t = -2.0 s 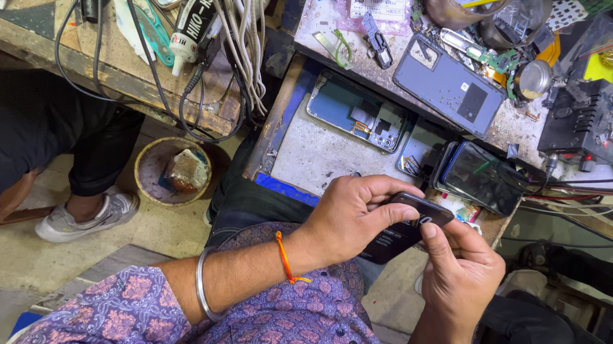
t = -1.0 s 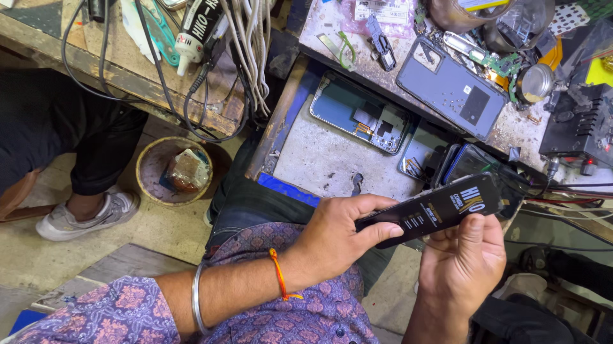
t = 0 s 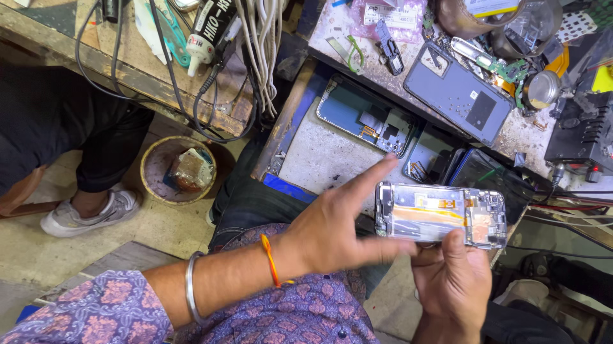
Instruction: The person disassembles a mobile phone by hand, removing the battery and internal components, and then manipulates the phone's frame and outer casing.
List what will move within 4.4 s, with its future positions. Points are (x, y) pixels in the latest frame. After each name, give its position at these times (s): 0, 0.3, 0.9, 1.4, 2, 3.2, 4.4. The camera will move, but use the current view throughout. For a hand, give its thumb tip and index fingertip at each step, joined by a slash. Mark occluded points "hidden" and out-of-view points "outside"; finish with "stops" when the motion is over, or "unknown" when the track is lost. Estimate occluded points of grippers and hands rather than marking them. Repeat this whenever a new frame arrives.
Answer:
opened phone with exposed circuit board: (440, 216) (442, 213) (415, 215) (402, 223) (397, 205) (399, 199) (395, 200)
left hand: (394, 245)/(385, 165) (381, 210)/(395, 203) (375, 264)/(388, 231) (385, 226)/(403, 200) (380, 210)/(397, 184) (383, 212)/(399, 183) (389, 202)/(402, 190)
right hand: (460, 229)/(442, 211) (463, 235)/(435, 225) (436, 234)/(428, 216) (424, 234)/(418, 214) (393, 220)/(397, 208) (386, 217)/(405, 209) (380, 216)/(399, 211)

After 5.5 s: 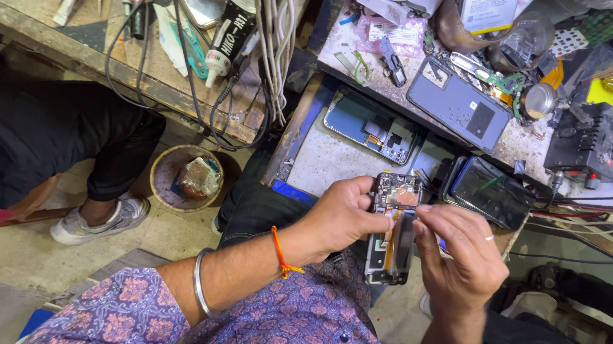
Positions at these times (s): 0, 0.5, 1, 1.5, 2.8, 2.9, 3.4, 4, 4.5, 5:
opened phone with exposed circuit board: (394, 227) (391, 234) (384, 230) (392, 225) (400, 234) (401, 234) (404, 238) (403, 237) (406, 241) (407, 244)
left hand: (391, 223)/(399, 201) (392, 237)/(409, 211) (382, 235)/(388, 222) (383, 241)/(395, 197) (405, 228)/(419, 211) (411, 228)/(423, 212) (410, 232)/(423, 219) (406, 230)/(418, 221) (409, 234)/(419, 222) (410, 237)/(420, 227)
right hand: (417, 218)/(425, 210) (398, 220)/(404, 206) (393, 214)/(401, 208) (397, 214)/(417, 179) (412, 221)/(440, 186) (413, 222)/(441, 187) (420, 226)/(446, 189) (420, 226)/(440, 193) stops

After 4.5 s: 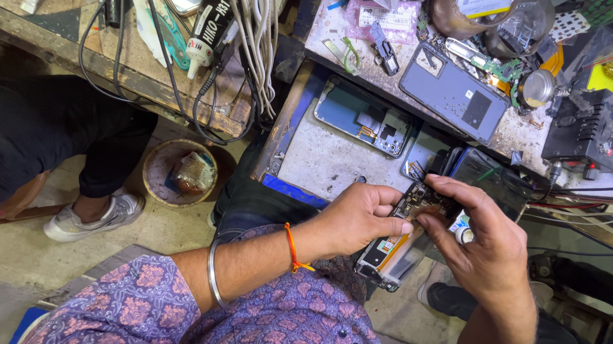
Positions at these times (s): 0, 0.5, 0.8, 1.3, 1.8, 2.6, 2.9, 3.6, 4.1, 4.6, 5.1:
opened phone with exposed circuit board: (404, 235) (406, 238) (405, 236) (406, 236) (404, 235) (401, 234) (401, 233) (399, 231) (399, 233) (395, 241) (370, 200)
left hand: (408, 227)/(418, 216) (409, 231)/(419, 220) (410, 229)/(418, 220) (408, 229)/(418, 218) (413, 226)/(419, 217) (407, 233)/(413, 224) (409, 229)/(415, 221) (405, 221)/(413, 217) (399, 234)/(412, 198) (392, 238)/(411, 208) (361, 202)/(367, 177)
right hand: (422, 217)/(440, 182) (423, 221)/(441, 187) (422, 220)/(441, 186) (421, 220)/(438, 188) (424, 216)/(442, 189) (418, 221)/(434, 194) (419, 220)/(433, 195) (417, 220)/(428, 189) (416, 219)/(426, 187) (404, 223)/(412, 193) (488, 73)/(523, 42)

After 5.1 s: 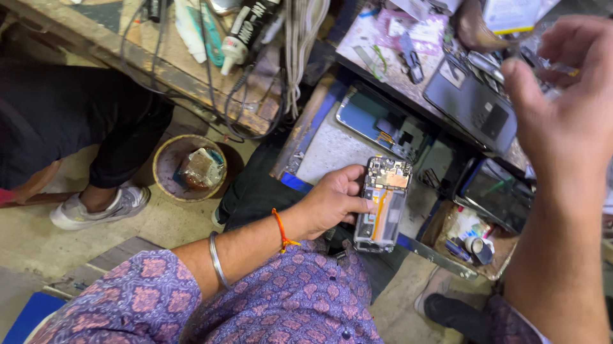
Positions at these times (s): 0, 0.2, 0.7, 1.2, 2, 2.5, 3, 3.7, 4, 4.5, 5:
opened phone with exposed circuit board: (382, 204) (384, 208) (384, 208) (382, 209) (392, 203) (388, 209) (397, 206) (400, 211) (400, 208) (397, 214) (397, 215)
white phone battery with yellow edges: (511, 14) (511, 14) outside outside (494, 228) (489, 246) stops
left hand: (374, 206)/(381, 181) (374, 210)/(382, 184) (374, 212)/(385, 186) (371, 210)/(383, 186) (385, 185)/(392, 186) (388, 187)/(392, 181) (391, 186)/(392, 178) (409, 204)/(395, 199) (408, 199)/(395, 199) (402, 206)/(385, 205) (407, 200)/(403, 197)
right hand: (512, 88)/(549, 61) (524, 22)/outside (515, 5)/outside (598, 14)/(599, 9) (508, 231)/(499, 217) (499, 247)/(522, 245) (443, 244)/(459, 233) (406, 228)/(420, 219) (399, 235)/(407, 225) (401, 233)/(413, 223) (404, 236)/(408, 232)

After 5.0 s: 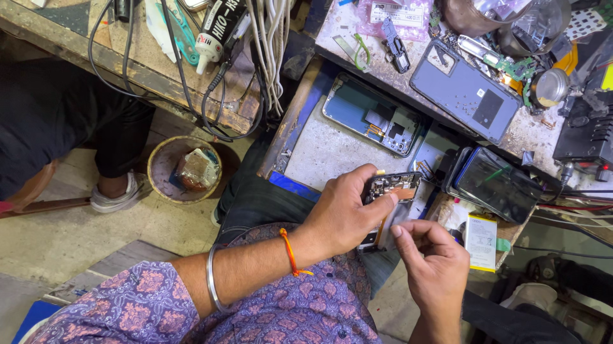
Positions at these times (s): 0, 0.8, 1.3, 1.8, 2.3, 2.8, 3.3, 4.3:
opened phone with exposed circuit board: (388, 209) (392, 210) (399, 208) (400, 205) (402, 198) (400, 196) (398, 197) (399, 207)
left hand: (395, 195)/(391, 191) (393, 188)/(404, 188) (390, 224)/(402, 183) (393, 211)/(403, 186) (396, 195)/(400, 187) (397, 192)/(398, 193) (395, 204)/(399, 188) (395, 198)/(404, 187)
right hand: (397, 230)/(401, 225) (432, 240)/(429, 232) (441, 238)/(438, 229) (418, 231)/(418, 225) (398, 224)/(404, 215) (395, 221)/(402, 212) (378, 226)/(382, 215) (396, 225)/(404, 203)

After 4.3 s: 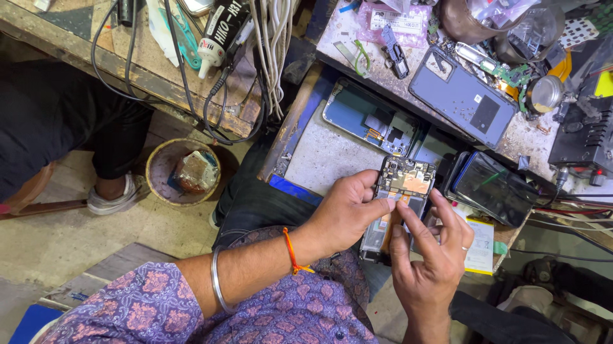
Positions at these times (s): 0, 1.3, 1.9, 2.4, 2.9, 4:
opened phone with exposed circuit board: (397, 210) (408, 214) (405, 217) (400, 217) (390, 200) (404, 195)
left hand: (393, 202)/(402, 191) (393, 227)/(407, 200) (402, 213)/(398, 218) (399, 208)/(395, 215) (388, 185)/(395, 183) (395, 191)/(401, 185)
right hand: (395, 228)/(403, 207) (412, 225)/(442, 214) (409, 227)/(446, 212) (411, 228)/(442, 209) (407, 233)/(422, 217) (385, 244)/(378, 224)

